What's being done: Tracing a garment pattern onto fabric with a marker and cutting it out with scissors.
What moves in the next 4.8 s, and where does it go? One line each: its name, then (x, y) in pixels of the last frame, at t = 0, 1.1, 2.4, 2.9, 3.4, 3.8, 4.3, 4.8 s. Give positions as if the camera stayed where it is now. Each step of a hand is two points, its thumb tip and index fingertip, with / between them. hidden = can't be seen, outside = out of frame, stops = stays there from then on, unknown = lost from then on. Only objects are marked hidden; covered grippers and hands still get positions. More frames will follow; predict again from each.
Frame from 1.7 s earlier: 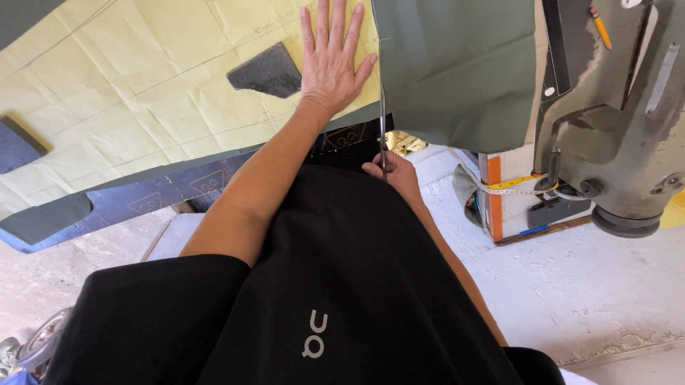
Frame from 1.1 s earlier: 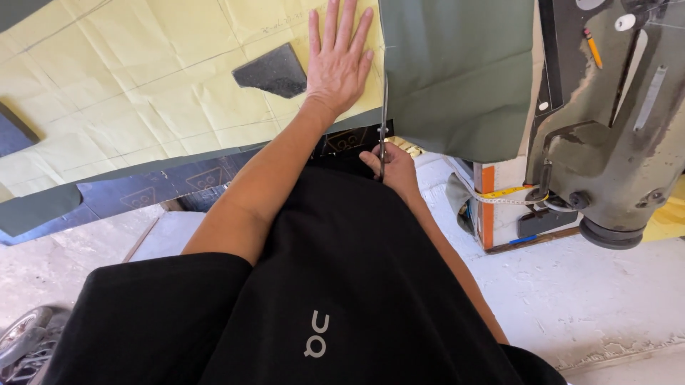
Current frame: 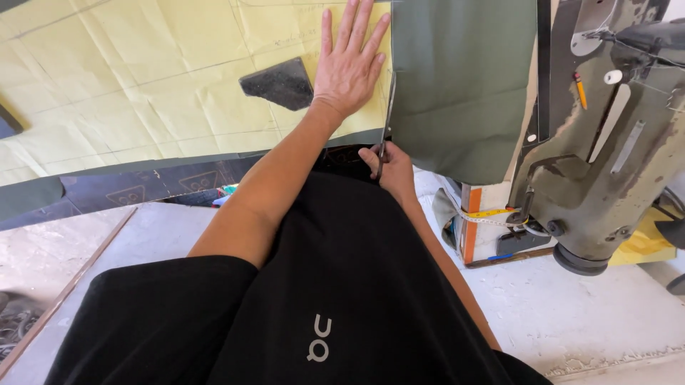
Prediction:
metal tailor scissors: (386, 130) (400, 98) (398, 61) (401, 40) (402, 19) (400, 9) (404, 10) (413, 3)
yellow paper trouser pattern: (171, 80) (171, 80) (171, 80) (171, 80) (171, 80) (171, 80) (171, 80) (148, 78)
left hand: (387, 49)/(389, 7) (388, 46)/outside (390, 46)/outside (391, 44)/outside (386, 48)/outside (390, 49)/outside (380, 27)/outside (322, 13)/(327, 29)
right hand: (362, 146)/(372, 155) (379, 128)/(388, 130) (375, 93)/(393, 106) (378, 69)/(394, 83) (376, 50)/(389, 67) (372, 39)/(390, 55) (381, 40)/(397, 55) (406, 45)/(414, 53)

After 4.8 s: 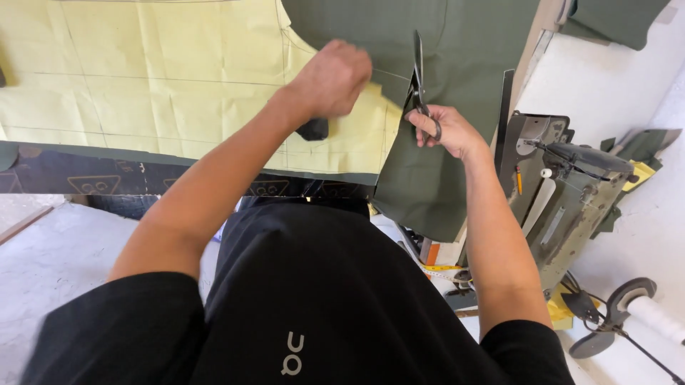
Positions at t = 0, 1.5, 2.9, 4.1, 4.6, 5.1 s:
metal tailor scissors: (418, 90) (448, 56) (417, 51) (382, 42) (362, 38) (340, 39)
yellow paper trouser pattern: (177, 80) (32, 44) stops
left hand: (352, 76)/(352, 88) (401, 101)/(388, 69) unknown
right hand: (408, 116)/(410, 124) (466, 88)/(466, 75) (432, 83)/(445, 70) (398, 76)/(419, 55) (375, 74)/(403, 41) (350, 77)/(366, 75)

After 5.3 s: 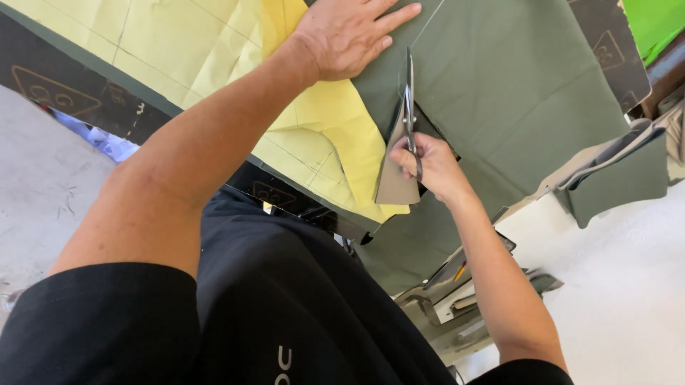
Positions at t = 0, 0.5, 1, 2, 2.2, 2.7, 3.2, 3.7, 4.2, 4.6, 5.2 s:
metal tailor scissors: (410, 119) (395, 107) (389, 96) (392, 87) (396, 82) (417, 118) (407, 246) (392, 209) (407, 223) (386, 217) (392, 219)
yellow paper trouser pattern: (182, 48) (182, 48) (182, 48) (182, 48) (182, 48) (182, 48) (198, 13) (207, 15) stops
left hand: (394, 41)/(422, 4) (391, 43)/(421, 2) (391, 44)/(419, 8) (389, 45)/(418, 8) (381, 38)/outside (226, 82)/(233, 58) (353, 107)/(357, 58) (315, 72)/(331, 29) (320, 76)/(335, 30) stops
right hand: (390, 150)/(398, 155) (370, 127)/(370, 141) (364, 104)/(365, 128) (368, 90)/(368, 117) (370, 85)/(364, 113) (389, 147)/(405, 160) (391, 243)/(402, 243) (375, 224)/(389, 226) (392, 232)/(398, 241) (370, 221)/(379, 226) (377, 232)/(389, 229)

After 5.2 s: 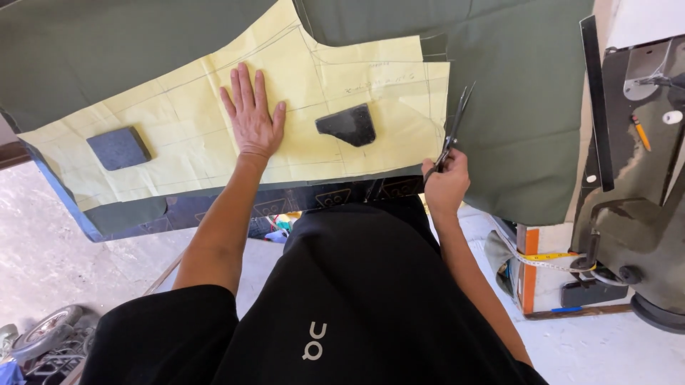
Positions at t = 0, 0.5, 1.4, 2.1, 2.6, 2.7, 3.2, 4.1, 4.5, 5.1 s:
metal tailor scissors: (451, 139) (458, 136) (523, 91) (557, 63) (557, 63) (557, 63) (557, 63) (557, 63) (540, 65) (505, 65)
yellow paper trouser pattern: (219, 128) (219, 128) (219, 128) (258, 114) (245, 115) (246, 113) (227, 127) stops
dark green fabric: (487, 53) (487, 53) (487, 53) (507, 81) outside stops
left hand: (281, 100)/(258, 69) (321, 79)/(303, 40) (387, 52)/(383, 9) (436, 67)/(437, 41) (436, 70)/(436, 36) (430, 73)/(429, 37) (318, 84)/(305, 54) unknown
right hand: (429, 160)/(445, 150) (432, 160)/(447, 153) (495, 119)/(522, 97) (443, 158)/(450, 160) (434, 166)/(437, 172) (440, 162)/(447, 165) (387, 103)/(398, 69) (385, 103)/(400, 65) (498, 100)/(519, 74) (473, 83)/(473, 93)

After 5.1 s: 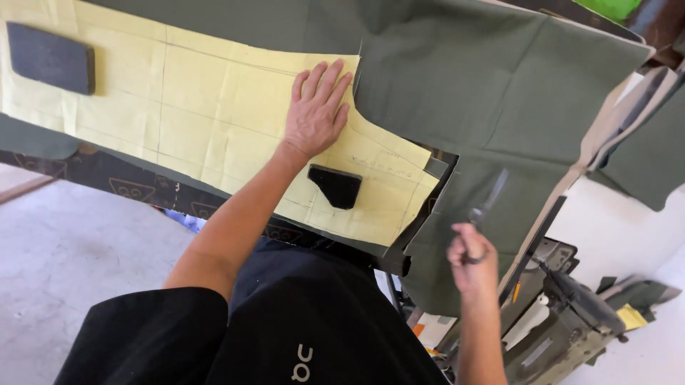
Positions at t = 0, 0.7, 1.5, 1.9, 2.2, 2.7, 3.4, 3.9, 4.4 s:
metal tailor scissors: (477, 216) (359, 115) (364, 92) (385, 83) (408, 66) (428, 56) (411, 56) (393, 54) (373, 50)
left hand: (347, 105)/(348, 76) (341, 92)/(348, 62) (338, 91)/(346, 61) (344, 94)/(349, 63) (342, 92)/(343, 67) (321, 82)/(323, 76) (291, 83)/(261, 50) (278, 81)/(253, 47) (270, 81)/(243, 48)
right hand: (457, 224)/(452, 230) (334, 133)/(337, 142) (334, 104)/(342, 118) (363, 110)/(366, 109) (400, 97)/(408, 80) (420, 83)/(435, 57) (397, 88)/(418, 59) (377, 87)/(395, 56) (357, 87)/(377, 49)

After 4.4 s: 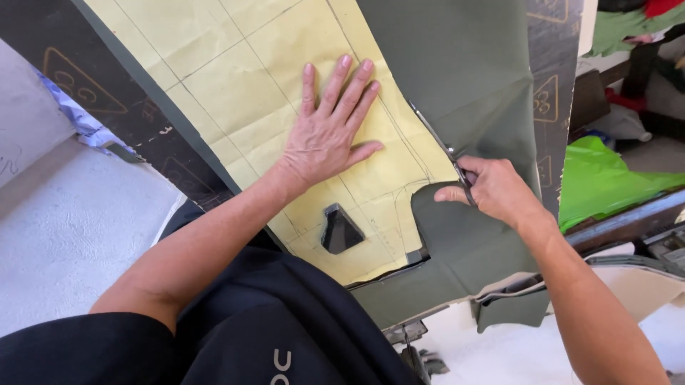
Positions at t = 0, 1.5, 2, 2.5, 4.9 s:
metal tailor scissors: (449, 154) (416, 109) (404, 89) (388, 62) outside
left hand: (390, 151)/(381, 80) (337, 13)/outside (335, 13)/outside (329, 11)/outside unknown
right hand: (436, 200)/(476, 190) (400, 158)/(445, 148) (383, 138)/(435, 128) (368, 116)/(419, 109) (310, 17)/(362, 7)

